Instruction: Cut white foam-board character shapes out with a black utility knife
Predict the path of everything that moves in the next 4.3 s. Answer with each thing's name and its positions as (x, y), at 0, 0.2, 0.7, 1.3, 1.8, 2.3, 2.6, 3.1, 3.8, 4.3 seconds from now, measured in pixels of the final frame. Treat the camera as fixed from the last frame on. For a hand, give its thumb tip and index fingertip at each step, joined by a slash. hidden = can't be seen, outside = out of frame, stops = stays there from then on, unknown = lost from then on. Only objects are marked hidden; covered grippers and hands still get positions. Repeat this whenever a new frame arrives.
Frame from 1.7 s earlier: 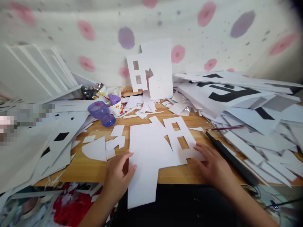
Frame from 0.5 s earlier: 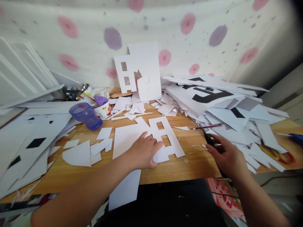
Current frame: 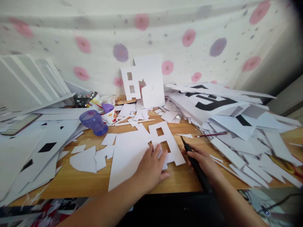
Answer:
white foam-board character cutout: (142, 148) (143, 141) (138, 129) (142, 148) (145, 154) (153, 157) stops
black utility knife: (196, 165) (202, 161) (189, 172) (188, 172) (203, 181) (216, 163) (194, 157) (182, 129) (170, 137) (169, 130)
left hand: (167, 177)/(166, 152) (157, 156)/(166, 143) (114, 127)/(104, 119) (127, 154)/(122, 149) (133, 176)/(131, 176) (155, 211)/(163, 198) (147, 158)/(151, 150) (149, 151)/(152, 135) stops
right hand: (186, 152)/(183, 146) (197, 147)/(190, 142) (182, 158)/(180, 147) (177, 159)/(177, 152) (186, 168)/(183, 158) (202, 154)/(202, 141) (189, 145)/(187, 134) (178, 120)/(164, 123) (159, 141)/(157, 137) (159, 139)/(158, 137)

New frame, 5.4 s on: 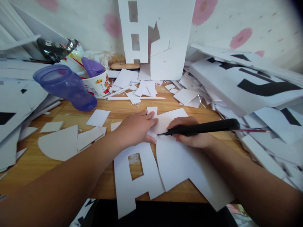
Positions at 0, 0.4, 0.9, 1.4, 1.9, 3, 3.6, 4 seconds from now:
black utility knife: (201, 128) (203, 134) (206, 151) (204, 153) (204, 158) (228, 170) (239, 164) (294, 176)
left hand: (155, 143)/(157, 122) (155, 143)/(156, 124) (156, 143)/(156, 123) (156, 142)/(156, 124) (161, 147)/(158, 123) (161, 146)/(157, 121) (161, 146)/(157, 121) (151, 141)/(155, 119)
right hand: (176, 136)/(169, 132) (174, 139)/(168, 134) (170, 141)/(173, 135) (169, 142)/(170, 136) (172, 146)/(170, 141) (187, 155)/(185, 151) (192, 150)/(192, 144) (245, 153)/(244, 146)

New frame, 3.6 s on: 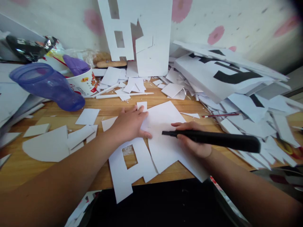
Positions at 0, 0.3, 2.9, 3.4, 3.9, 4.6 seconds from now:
white foam-board character cutout: (151, 145) (152, 143) (122, 113) (121, 115) (143, 122) (149, 138)
black utility knife: (213, 139) (252, 142) (207, 108) (211, 115) (193, 111) (186, 115)
left hand: (152, 137)/(148, 115) (143, 134)/(146, 114) unknown
right hand: (178, 135)/(177, 130) (220, 132)/(219, 127) (180, 97)/(187, 87) (182, 100)/(188, 91) (182, 103)/(184, 94) (161, 119)/(161, 115)

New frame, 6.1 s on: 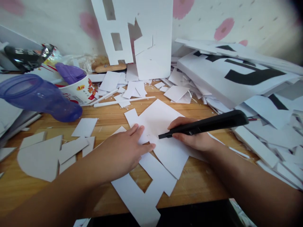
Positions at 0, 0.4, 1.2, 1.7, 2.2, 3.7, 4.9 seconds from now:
white foam-board character cutout: (156, 153) (156, 154) (156, 154) (155, 153) (153, 151) (148, 156) (148, 143)
black utility knife: (205, 124) (202, 126) (210, 127) (225, 117) (283, 179) (225, 129) (201, 102)
left hand: (137, 151)/(152, 147) (135, 153)/(152, 147) (134, 152)/(153, 146) (135, 152)/(154, 147) (138, 140)/(144, 136) (122, 168)/(118, 165) (134, 124)/(133, 110)
right hand: (172, 135)/(170, 131) (169, 135)/(167, 131) (176, 138)/(172, 134) (188, 122)/(188, 116) (217, 149)/(224, 142) (197, 120)/(196, 122) (184, 95)/(184, 99)

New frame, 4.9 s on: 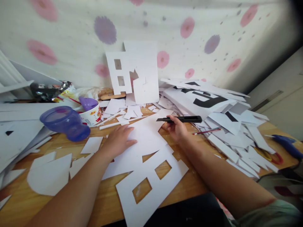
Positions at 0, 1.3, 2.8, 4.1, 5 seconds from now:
white foam-board character cutout: (147, 154) (143, 159) stops
black utility knife: (181, 119) (213, 157) (175, 139) (175, 144) (175, 154)
left hand: (135, 139)/(133, 128) (130, 141)/(129, 136) (135, 154)/(140, 141) (137, 157)/(141, 144) (144, 155)/(145, 140)
right hand: (170, 116)/(171, 117) (191, 155)/(190, 152) (154, 143)/(153, 138) (153, 146)/(152, 142) (155, 151)/(152, 147)

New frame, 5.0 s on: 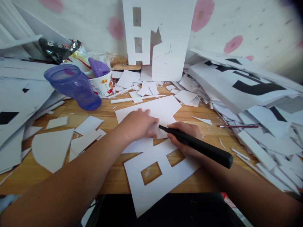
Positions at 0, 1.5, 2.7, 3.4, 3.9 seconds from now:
black utility knife: (197, 144) (212, 146) (217, 136) (218, 116) (219, 122)
left hand: (156, 137)/(157, 121) (156, 137)/(156, 120) (153, 136)/(156, 121) (148, 123)/(148, 113) (116, 133)/(111, 126)
right hand: (170, 135)/(168, 131) (181, 140)/(177, 136) (186, 138)/(180, 133) (194, 119)/(194, 114) (191, 119)/(187, 109)

